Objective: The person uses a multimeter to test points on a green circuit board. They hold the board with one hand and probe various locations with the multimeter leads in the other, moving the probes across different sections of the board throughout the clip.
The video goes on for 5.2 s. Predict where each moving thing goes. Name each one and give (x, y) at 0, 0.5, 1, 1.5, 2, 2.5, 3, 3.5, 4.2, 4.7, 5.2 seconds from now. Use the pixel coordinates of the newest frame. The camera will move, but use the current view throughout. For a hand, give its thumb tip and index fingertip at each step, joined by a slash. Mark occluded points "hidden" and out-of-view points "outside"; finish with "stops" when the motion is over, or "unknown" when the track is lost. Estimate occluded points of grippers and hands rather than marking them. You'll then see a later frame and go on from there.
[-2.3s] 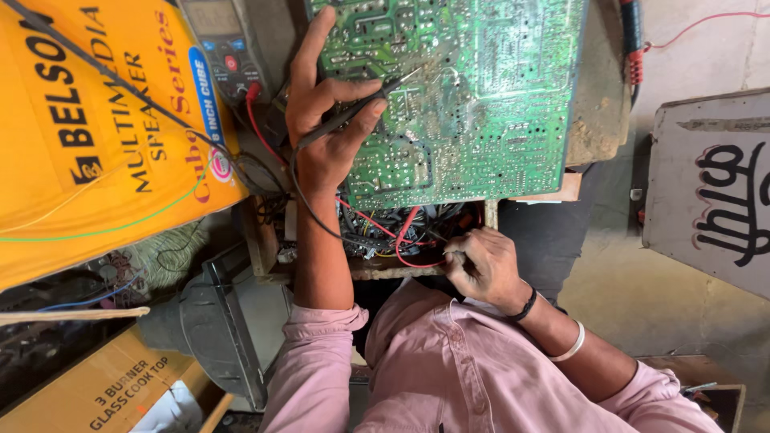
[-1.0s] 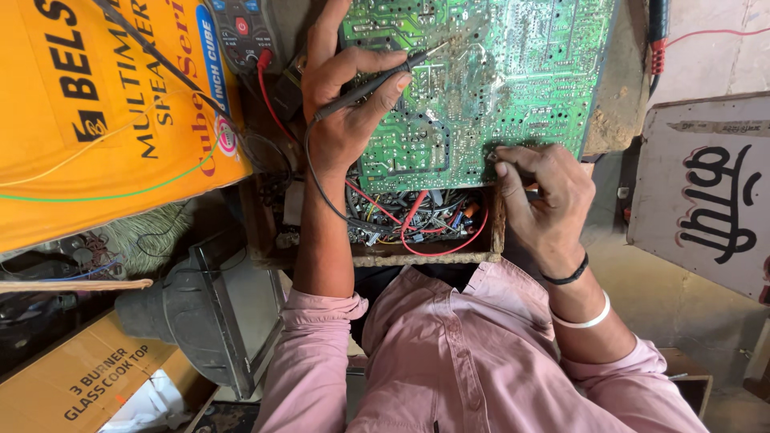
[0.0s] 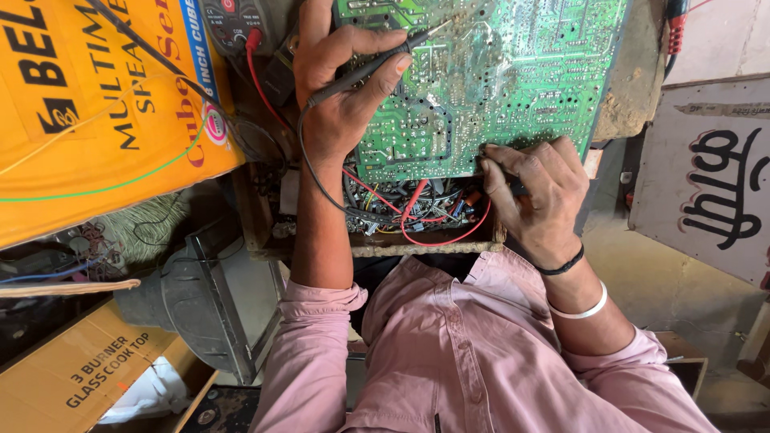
black multimeter probe: (373, 65) (372, 68) (367, 71) (365, 71) (359, 75) (360, 73) (360, 73) (366, 63) stops
small dark blue-handled tool: (510, 178) (516, 180) (514, 184) (512, 183) (509, 184) (511, 183) (510, 181) (567, 138) (566, 146) (435, 211) hidden
left hand: (409, 65)/(396, 46) (406, 62)/(393, 47) (402, 64)/(393, 49) (404, 63)/(396, 52) (401, 66)/(392, 61) (401, 64)/(392, 60) (402, 63)/(395, 55) (401, 56)/(390, 39) (397, 50)/(387, 37) (400, 58)/(389, 41) (399, 59)/(389, 40)
right hand: (487, 162)/(493, 150) (487, 160)/(497, 151) (485, 162)/(493, 155) (486, 161)/(493, 153) (484, 160)/(491, 152) (483, 158)/(490, 150) (484, 159)/(490, 151) (535, 107)/(545, 104) (544, 129)/(557, 126) (449, 216)/(423, 202) (460, 221)/(425, 196)

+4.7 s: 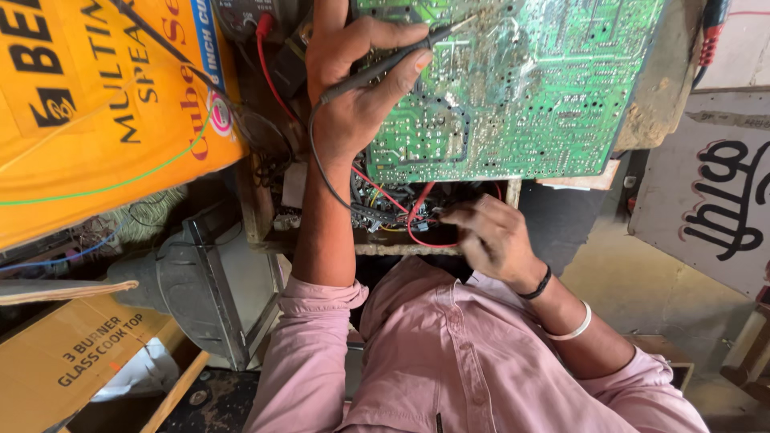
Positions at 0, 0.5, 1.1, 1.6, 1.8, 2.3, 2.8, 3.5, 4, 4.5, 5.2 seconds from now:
small red tool: hidden hidden hidden hidden (445, 209) (441, 205) (482, 118) (454, 110) (451, 112) (607, 85) (504, 87)
right hand: (461, 223)/(436, 207) (472, 229)/(438, 201) (441, 222)/(435, 210) (453, 217)/(458, 211) (449, 207)/(448, 201) (453, 210)/(437, 188) (512, 126)/(495, 109) (465, 122)/(456, 107) (467, 132)/(470, 131) (610, 90)/(621, 75) (519, 96)/(524, 88)

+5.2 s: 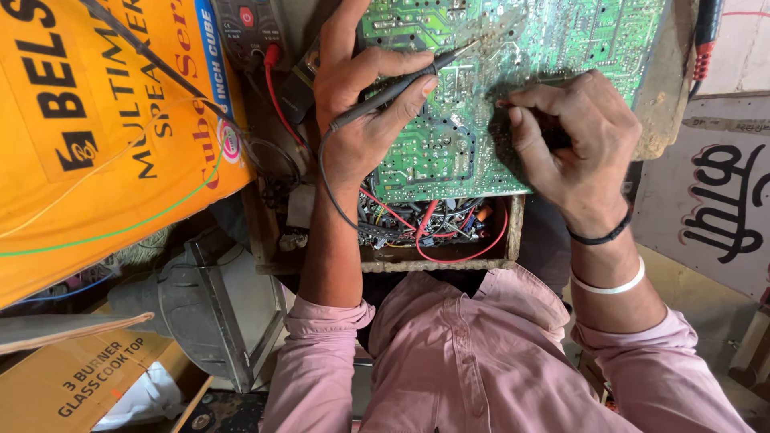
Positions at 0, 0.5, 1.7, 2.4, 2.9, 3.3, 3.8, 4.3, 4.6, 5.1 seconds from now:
small red tool: (504, 105) (497, 104) (496, 109) (536, 100) (507, 88) (500, 98) (575, 83) (538, 90) stops
right hand: (520, 113)/(524, 106) (512, 117)/(508, 109) (509, 119)/(508, 114) (546, 100)/(551, 99) (534, 101)/(526, 88) (527, 113)/(524, 101) (587, 86)/(600, 90) (554, 106)/(553, 100) (541, 105)/(542, 101) (549, 102)/(550, 95)

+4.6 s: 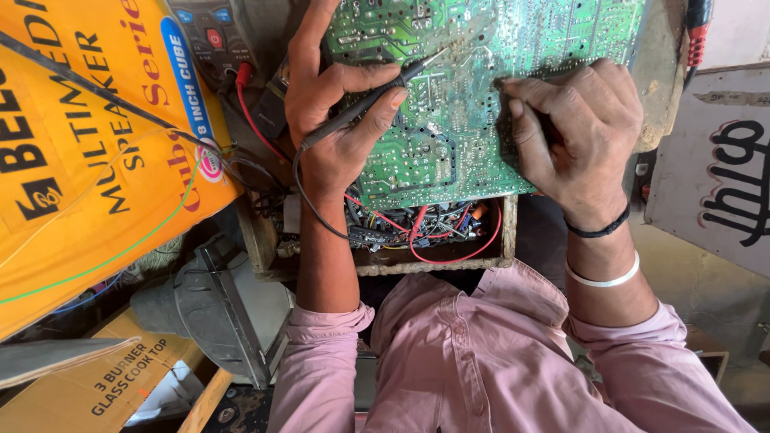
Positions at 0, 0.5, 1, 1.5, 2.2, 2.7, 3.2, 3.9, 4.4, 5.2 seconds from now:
red multimeter probe: (419, 218) (419, 218) (419, 218) (419, 218) (419, 218) (419, 218) (425, 221) (566, 197) (563, 207) (560, 203)
right hand: (517, 102)/(516, 99) (524, 99)/(523, 93) (526, 101)/(523, 95) (518, 93)/(520, 91) (527, 171)/(520, 175) (457, 226)/(450, 209) (433, 222)/(434, 215) (535, 175)/(539, 153) (519, 172)/(525, 165) (520, 169)/(524, 160)

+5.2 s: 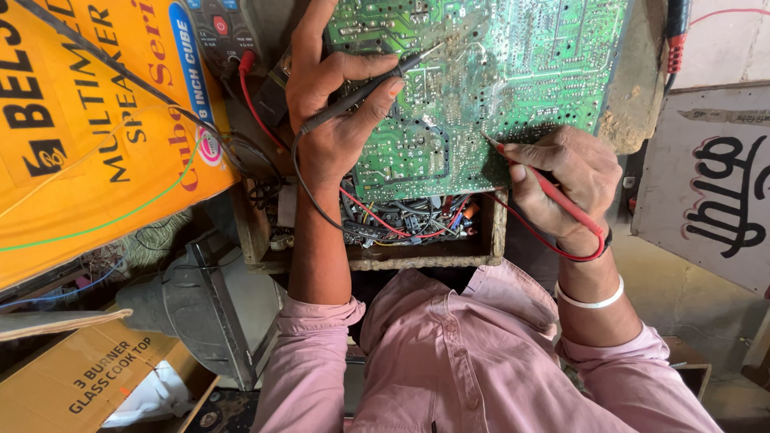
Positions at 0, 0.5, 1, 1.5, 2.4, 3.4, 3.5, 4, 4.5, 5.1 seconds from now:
red multimeter probe: (549, 189) (577, 195) (570, 195) (568, 196) (578, 184) (556, 182) (555, 182) (556, 185) (605, 207) (624, 210)
left hand: (400, 82)/(391, 67) (401, 87)/(388, 69) (401, 89)/(388, 71) (403, 87)/(390, 68) (399, 92)/(386, 75) (403, 88)/(392, 72) (401, 90)/(390, 74) (400, 91)/(390, 75) (409, 91)/(393, 71) (419, 77)/(395, 61)
right hand: (511, 158)/(515, 150) (549, 160)/(551, 159) (536, 160)/(538, 158) (533, 162)/(537, 158) (548, 147)/(555, 143) (526, 147)/(534, 141) (525, 147)/(534, 141) (523, 150)/(533, 143) (532, 168)/(542, 167) (560, 166)/(564, 153)

